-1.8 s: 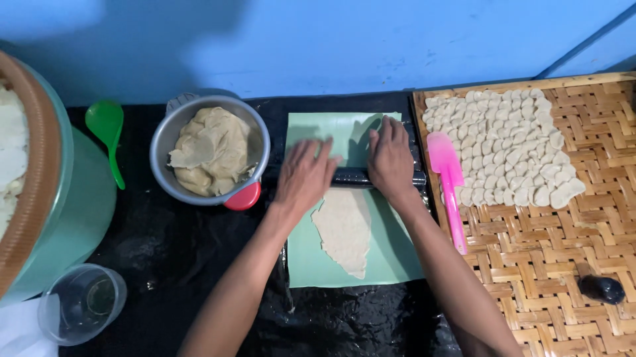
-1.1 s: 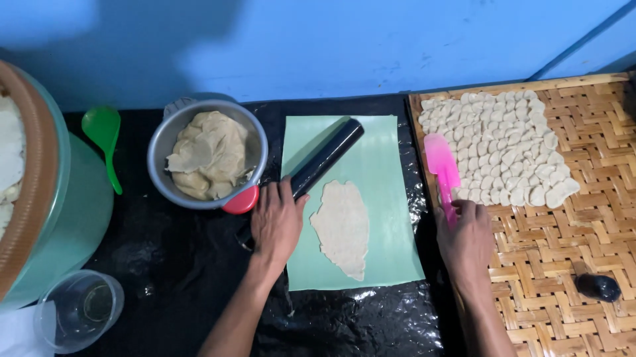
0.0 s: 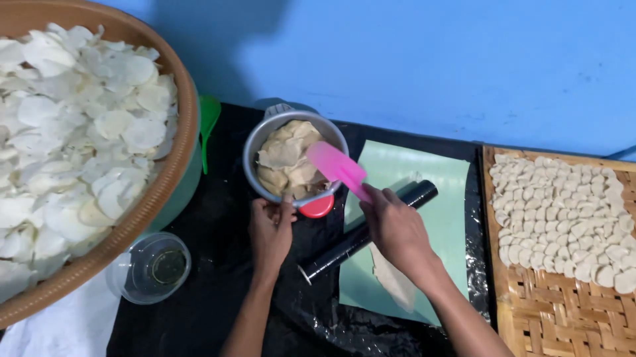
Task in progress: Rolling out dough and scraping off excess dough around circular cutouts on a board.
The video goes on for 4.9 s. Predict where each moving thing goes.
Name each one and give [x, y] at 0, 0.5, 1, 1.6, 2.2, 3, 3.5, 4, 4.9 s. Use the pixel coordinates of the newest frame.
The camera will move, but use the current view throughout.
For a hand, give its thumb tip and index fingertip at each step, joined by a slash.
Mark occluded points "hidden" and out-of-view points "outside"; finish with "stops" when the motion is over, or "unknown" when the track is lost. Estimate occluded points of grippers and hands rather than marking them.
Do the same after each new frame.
pink spatula: [348, 175] [330, 161] [320, 151] [321, 157] [316, 156] [323, 157] [326, 157] [342, 147] [340, 133]
right hand: [364, 202]/[366, 182] [344, 183]/[346, 180] [328, 181]/[331, 173] [321, 163]/[312, 167] [315, 169]/[320, 171] [319, 172]/[315, 176] [322, 174]/[316, 178] [349, 178]/[355, 174] [356, 141]/[356, 137]

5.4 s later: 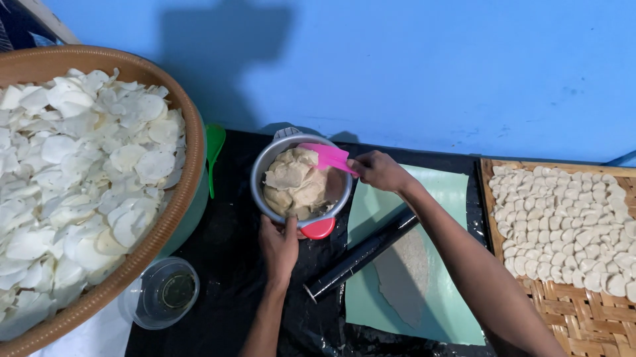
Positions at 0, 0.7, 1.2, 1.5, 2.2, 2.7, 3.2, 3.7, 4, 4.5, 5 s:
pink spatula: [336, 160] [331, 154] [328, 127] [311, 144] [323, 167] [301, 174] [304, 180] [369, 186] [460, 242] [454, 300] [471, 296]
gray bowl with red tab: [301, 181] [296, 182] [297, 182] [294, 180] [293, 180] [292, 180] [292, 179] [285, 173] [285, 166] [300, 157] [300, 157]
small dough lump: hidden hidden hidden hidden hidden hidden hidden [307, 167] [434, 212] [490, 250] [492, 248]
left hand: [293, 215]/[285, 211] [296, 218]/[285, 212] [298, 218]/[286, 211] [298, 217]/[287, 213] [308, 222]/[308, 221] [307, 220]/[305, 218] [308, 219]/[307, 220] [291, 214]/[294, 216] [282, 209]/[273, 208] [363, 263]/[351, 238] [356, 263]/[342, 238]
right hand: [348, 162]/[358, 174] [350, 164]/[362, 182] [345, 134]/[353, 137] [329, 152]/[338, 152] [340, 180]/[352, 185] [314, 189]/[319, 191] [317, 184]/[323, 204] [388, 203]/[395, 225] [480, 273]/[471, 283] [484, 356]/[486, 338] [470, 337]/[483, 323]

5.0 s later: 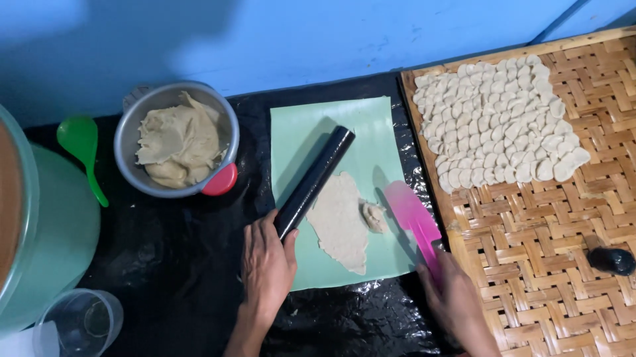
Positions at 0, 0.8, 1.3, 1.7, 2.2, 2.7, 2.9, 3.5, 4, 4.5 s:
black rolling pin: [301, 200] [316, 220] [332, 220] [328, 233] [327, 244] [331, 212] [329, 219] [332, 240] [335, 217] [331, 249]
pink spatula: [419, 226] [450, 188] [452, 196] stops
left hand: [295, 233]/[272, 212] [292, 246]/[284, 212] [309, 236]/[315, 206] [309, 251]/[309, 213] [314, 259]/[313, 235] [326, 229]/[313, 187] [324, 240]/[313, 199] [319, 264]/[318, 234] [329, 202]/[315, 167] [322, 265]/[315, 227]
right hand: [424, 266]/[434, 248] [463, 229]/[474, 212] [379, 192]/[383, 171] [372, 232]/[390, 195] [378, 262]/[388, 228] [375, 200]/[384, 169] [376, 221]/[391, 186] [382, 263]/[387, 230] [376, 196]/[388, 168] [377, 264]/[389, 229]

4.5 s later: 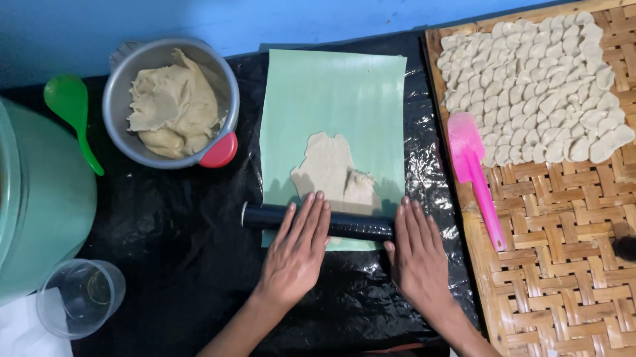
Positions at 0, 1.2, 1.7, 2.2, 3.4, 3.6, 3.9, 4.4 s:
black rolling pin: [340, 225] [320, 202] [343, 216] [346, 198] [349, 202] [347, 196] [344, 225] [346, 197]
light green plastic mat: [335, 122] [336, 130] [334, 144] stops
left hand: [330, 241]/[324, 202] [311, 226]/[300, 192] [336, 236]/[335, 205] [343, 187]/[324, 149] [351, 180]/[329, 140] [347, 167]/[326, 128] [340, 246]/[329, 207] [341, 191]/[320, 155]
right hand: [388, 241]/[403, 206] [403, 252]/[410, 225] [402, 222]/[407, 192] [380, 176]/[387, 142] [383, 177]/[397, 143] [383, 166]/[399, 131] [381, 231]/[400, 192] [379, 191]/[389, 158]

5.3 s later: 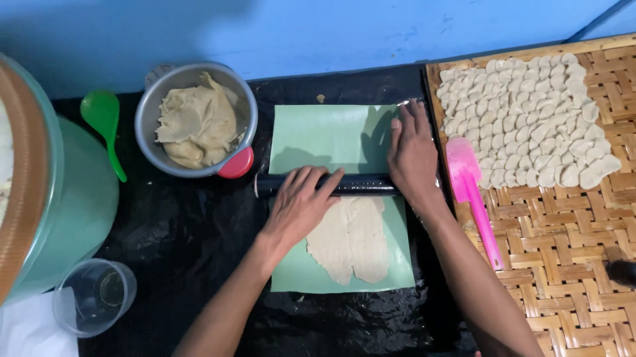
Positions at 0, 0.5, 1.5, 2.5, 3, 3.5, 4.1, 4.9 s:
black rolling pin: [346, 184] [345, 227] [345, 210] [343, 169] [344, 165] [347, 172] [348, 206] [346, 209]
left hand: [338, 200]/[339, 172] [338, 242]/[333, 212] [348, 217]/[329, 178] [341, 129]/[318, 99] [334, 183]/[331, 147] [343, 190]/[332, 158] [338, 238]/[329, 201] [338, 215]/[322, 179]
right hand: [394, 124]/[403, 108] [386, 228]/[390, 206] [380, 210]/[396, 175] [383, 128]/[400, 100] [401, 105]/[403, 95] [373, 145]/[388, 114] [384, 222]/[396, 187] [382, 212]/[398, 174]

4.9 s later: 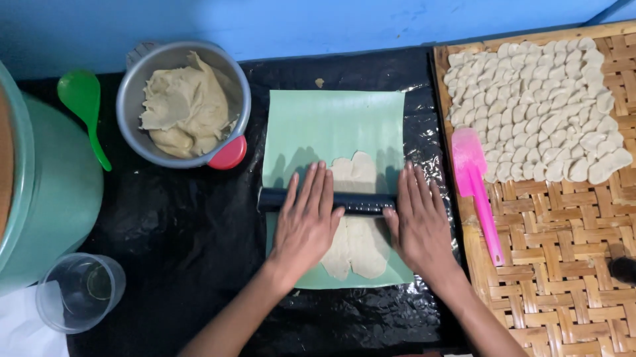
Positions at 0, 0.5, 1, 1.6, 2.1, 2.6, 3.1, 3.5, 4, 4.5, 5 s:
black rolling pin: [351, 203] [354, 211] [354, 213] [359, 249] [361, 227] [362, 265] [361, 266] [357, 254] [361, 247] [353, 203] [352, 211]
light green plastic mat: [337, 148] [337, 148] [337, 148] [337, 148] [337, 148] [337, 148] [332, 163] [340, 168] [348, 178] stops
left hand: [342, 209]/[327, 172] [341, 189]/[319, 151] [339, 193]/[318, 155] [340, 274]/[330, 235] [346, 216]/[329, 176] [325, 297]/[335, 258] [339, 285]/[333, 252] [333, 276]/[325, 249] [340, 261]/[331, 229] [341, 173]/[318, 133] [342, 217]/[331, 182]
right hand: [387, 208]/[407, 169] [388, 185]/[402, 153] [393, 191]/[408, 155] [405, 262]/[418, 227] [398, 205]/[410, 172] [402, 284]/[415, 250] [404, 302]/[400, 283] [411, 316]/[404, 298] [400, 273]/[396, 245] [374, 189]/[384, 156] [370, 207]/[386, 171]

